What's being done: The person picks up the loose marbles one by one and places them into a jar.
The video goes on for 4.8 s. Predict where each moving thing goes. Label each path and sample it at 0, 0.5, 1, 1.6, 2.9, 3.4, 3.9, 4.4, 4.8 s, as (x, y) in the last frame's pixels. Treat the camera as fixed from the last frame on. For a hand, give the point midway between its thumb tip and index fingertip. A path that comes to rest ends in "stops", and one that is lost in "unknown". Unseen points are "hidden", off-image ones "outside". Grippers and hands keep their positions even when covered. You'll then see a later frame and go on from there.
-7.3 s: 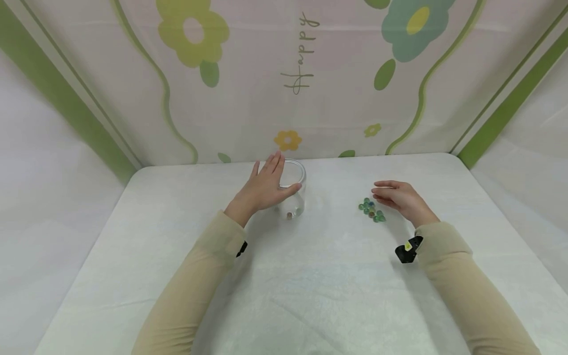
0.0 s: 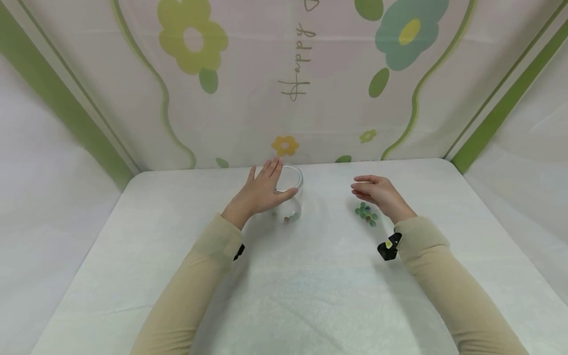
green glass marble: (375, 217) (375, 217) (375, 217) (375, 216) (374, 210) (371, 199) (365, 188) (352, 179) (339, 178)
right hand: (356, 183) (376, 197) (379, 207) (377, 209) (376, 204) (375, 192) (368, 181) (357, 172) (343, 170)

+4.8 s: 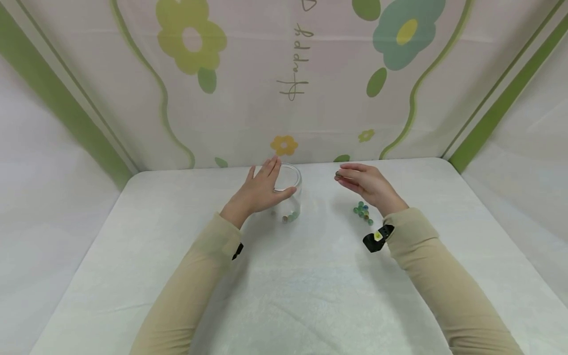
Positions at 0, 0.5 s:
green glass marble: (337, 177) (321, 174)
right hand: (342, 170) (325, 165)

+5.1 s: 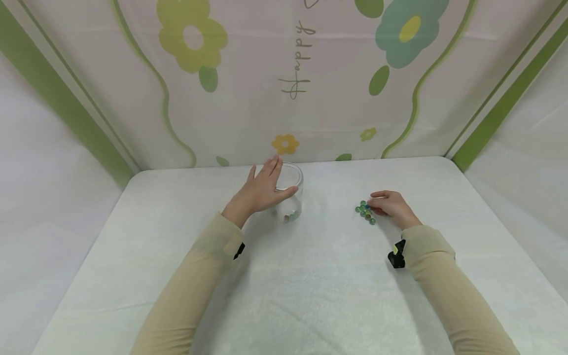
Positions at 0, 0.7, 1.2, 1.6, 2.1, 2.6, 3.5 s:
blue glass marble: (367, 207) (368, 207) (368, 205) (368, 201) (361, 190) (349, 178) hidden
right hand: (371, 199) (369, 203) (369, 200) (370, 195) (365, 183) (354, 173) unknown

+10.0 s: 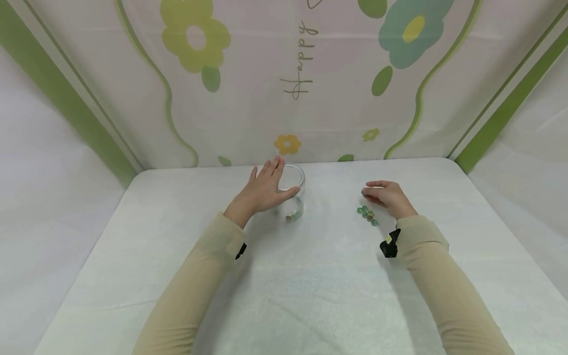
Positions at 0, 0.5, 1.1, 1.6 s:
green glass marble: (363, 193) (353, 181) (336, 173) hidden
right hand: (366, 188) (357, 176) (340, 166) unknown

